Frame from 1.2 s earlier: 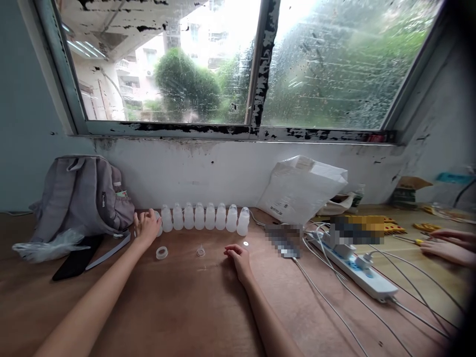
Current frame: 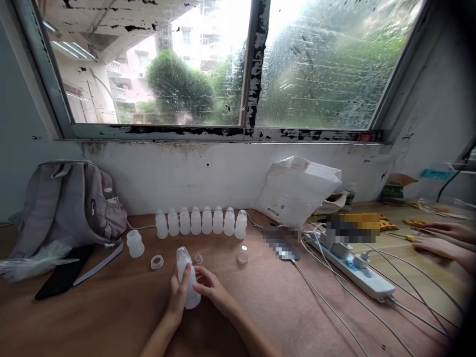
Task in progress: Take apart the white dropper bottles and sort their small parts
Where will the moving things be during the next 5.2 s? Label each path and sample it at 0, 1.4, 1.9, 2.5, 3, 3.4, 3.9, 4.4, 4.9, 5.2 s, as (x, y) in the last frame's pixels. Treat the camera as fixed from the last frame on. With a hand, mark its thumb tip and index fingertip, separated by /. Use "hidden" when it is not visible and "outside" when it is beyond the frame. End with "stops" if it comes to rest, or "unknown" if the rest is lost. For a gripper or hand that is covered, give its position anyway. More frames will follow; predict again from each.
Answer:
white plastic bottle body: (190, 289) (198, 331) (201, 305) (196, 299) (202, 305) (200, 317) (199, 321) (190, 316) (199, 312) (199, 315)
clear dome cap: (182, 254) (222, 258) (233, 251) stops
white screw ring: (184, 265) (213, 296) (200, 274) (197, 269) (209, 280) (209, 281) (208, 284) (198, 275) (206, 279) (213, 273)
clear silicone dropper tip: hidden (218, 287) (201, 264) (198, 258) (212, 274) (214, 275) (212, 277) (200, 265) (211, 269) (215, 264)
left hand: (190, 266)/(191, 262) (209, 294)/(220, 311) (201, 281)/(210, 280) (201, 276)/(205, 276) (213, 303)/(211, 288) (213, 312)/(212, 298) (214, 319)/(214, 305) (197, 309)/(208, 293) (216, 304)/(215, 292) (217, 300)/(218, 299)
right hand: (195, 283)/(190, 271) (224, 251)/(218, 251) (229, 252)/(234, 243) (232, 248)/(240, 238) (199, 277)/(209, 279) (200, 278)/(211, 281) (200, 280)/(211, 283) (209, 264)/(207, 261) (212, 261)/(214, 269) (218, 257)/(213, 257)

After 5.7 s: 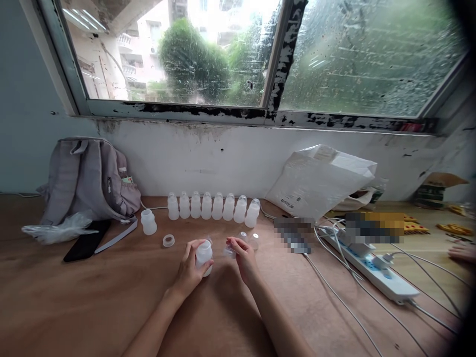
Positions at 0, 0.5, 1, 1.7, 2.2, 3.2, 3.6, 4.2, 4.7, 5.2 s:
white plastic bottle body: (204, 258) (191, 247) (161, 218) (165, 218) (160, 218) stops
white screw ring: (230, 253) (231, 256) (228, 258) (221, 263) (216, 265) (205, 263) (206, 262) (183, 240) (178, 239) (179, 239)
clear silicone dropper tip: (230, 246) (230, 248) (228, 250) (220, 254) (216, 257) (207, 261) (213, 256) (219, 243) (216, 242) (215, 242)
left hand: (209, 261)/(205, 243) (190, 247)/(191, 241) (165, 214)/(162, 209) (163, 214)/(161, 204) (164, 214)/(164, 199) (209, 266)/(211, 255) (210, 263)/(208, 254) (187, 243)/(184, 234) (181, 242)/(179, 233) (178, 244)/(180, 238)
right hand: (233, 240)/(229, 239) (232, 241)/(228, 241) (228, 244)/(224, 244) (220, 249)/(217, 250) (216, 256)/(214, 256) (209, 261)/(210, 264) (214, 255)/(214, 256) (220, 243)/(217, 237) stops

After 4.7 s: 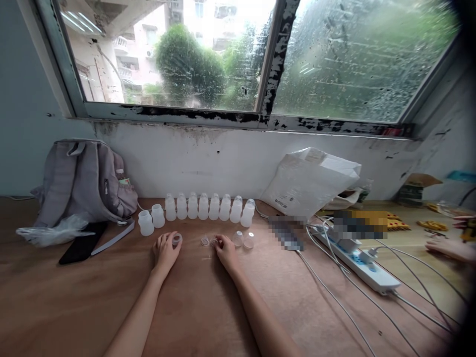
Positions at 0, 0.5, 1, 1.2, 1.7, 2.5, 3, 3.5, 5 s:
white plastic bottle body: (170, 210) (170, 210) (170, 210) (170, 210) (170, 210) (172, 212) (186, 224) (206, 262) (209, 280)
clear dome cap: (169, 196) (169, 196) (169, 196) (169, 196) (169, 196) (173, 201) (178, 206) (202, 243) (223, 245)
white screw ring: (170, 201) (170, 201) (170, 201) (170, 201) (170, 201) (175, 207) (181, 212) (204, 249) (220, 254)
left hand: (179, 242)/(177, 233) (176, 244)/(178, 238) (176, 244)/(177, 240) (177, 244)/(177, 239) (175, 232)/(179, 224) (174, 199)/(171, 193) (183, 212)/(176, 201) (205, 252)/(206, 241) (214, 267)/(224, 276)
right hand: (217, 243)/(214, 238) (216, 243)/(213, 239) (225, 244)/(219, 237) (233, 244)/(227, 239) (237, 242)/(233, 233) (251, 241)/(250, 228) (257, 238)/(259, 225) (250, 237)/(249, 228) (219, 239)/(220, 243)

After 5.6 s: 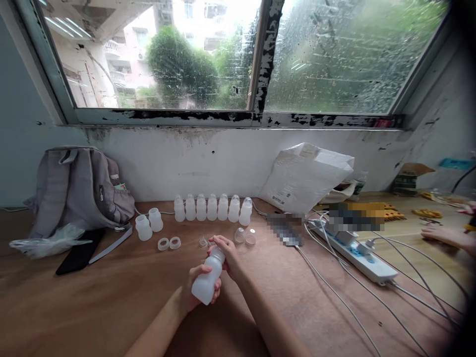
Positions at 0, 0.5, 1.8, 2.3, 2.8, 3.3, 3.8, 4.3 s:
white plastic bottle body: (207, 281) (205, 281) (208, 281) (210, 288) (201, 267) (202, 269) (204, 268) (208, 278)
clear dome cap: (219, 247) (221, 249) (223, 249) (233, 241) (230, 235) stops
white screw ring: (217, 255) (217, 258) (219, 259) (222, 263) (201, 245) (203, 245) (205, 245) (212, 253)
clear silicone dropper tip: hidden hidden hidden (225, 256) (203, 237) (205, 237) (205, 236) (215, 247)
left hand: (210, 266)/(223, 271) (208, 267)/(221, 274) (211, 268)/(224, 273) (214, 278)/(227, 275) (204, 254)/(211, 252) (206, 256)/(213, 253) (211, 261)/(214, 255) (216, 279)/(217, 267)
right hand: (215, 238)/(211, 241) (217, 238)/(219, 246) (223, 235)/(222, 244) (237, 229)/(235, 232) (226, 233)/(230, 226) (228, 234)/(231, 229) (226, 236)/(230, 227) (205, 254)/(208, 252)

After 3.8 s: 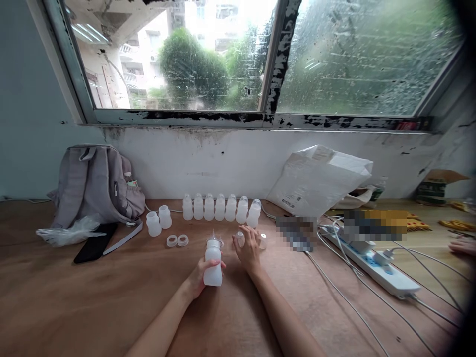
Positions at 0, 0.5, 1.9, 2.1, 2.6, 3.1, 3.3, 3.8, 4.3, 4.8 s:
white plastic bottle body: (213, 267) (216, 277) (214, 279) (214, 279) (212, 268) (204, 253) (203, 251) (193, 233) (181, 212) (178, 214)
white screw ring: (213, 244) (221, 252) (222, 255) (223, 255) (231, 246) (231, 249) (230, 249) (233, 248) (231, 249) (230, 251)
clear silicone dropper tip: (213, 235) (224, 246) (225, 247) (226, 247) (232, 239) (231, 241) stops
left hand: (219, 260)/(223, 255) (224, 279)/(225, 267) (220, 275)/(228, 271) (222, 275)/(228, 271) (220, 269)/(220, 260) (209, 261)/(206, 243) (207, 258)/(201, 234) (195, 236)/(192, 227) (183, 212)/(180, 207) (180, 212)/(177, 207)
right hand: (235, 237)/(238, 228) (214, 253)/(216, 251) (227, 240)/(228, 246) (226, 242)/(229, 247) (235, 235)/(233, 232) (233, 237)/(230, 234) (233, 238)/(230, 235) (234, 237)/(231, 234) (233, 237)/(230, 236) (231, 239)/(227, 237)

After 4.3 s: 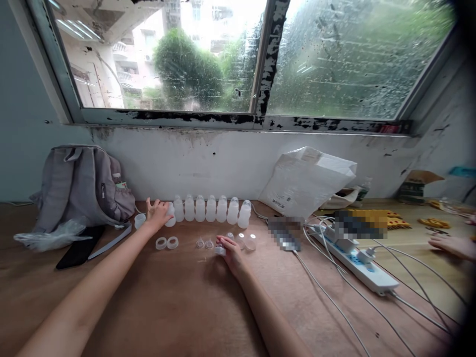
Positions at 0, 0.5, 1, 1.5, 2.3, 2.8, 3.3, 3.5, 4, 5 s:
white screw ring: (219, 251) (218, 252) (215, 253) (201, 257) (200, 260) (199, 259) (193, 255) (192, 253) (188, 245) (184, 242)
clear silicone dropper tip: (219, 244) (218, 245) (215, 246) (204, 253) (203, 258) (204, 259) (216, 248) (215, 247) stops
left hand: (173, 213)/(170, 209) (170, 214)/(167, 209) (180, 224)/(179, 211) (205, 262)/(203, 249) (203, 266)/(205, 253) (203, 266)/(205, 251) (198, 259)/(196, 249) (194, 257)/(191, 248) (189, 249)/(188, 241) (183, 250)/(185, 240)
right hand: (221, 239)/(219, 237) (220, 240)/(217, 239) (217, 241)/(215, 241) (205, 250)/(205, 253) (203, 257)/(205, 257) (207, 259)/(203, 254) (217, 250)/(216, 244) (218, 252)/(215, 246) (219, 248)/(216, 241) (216, 244)/(214, 238)

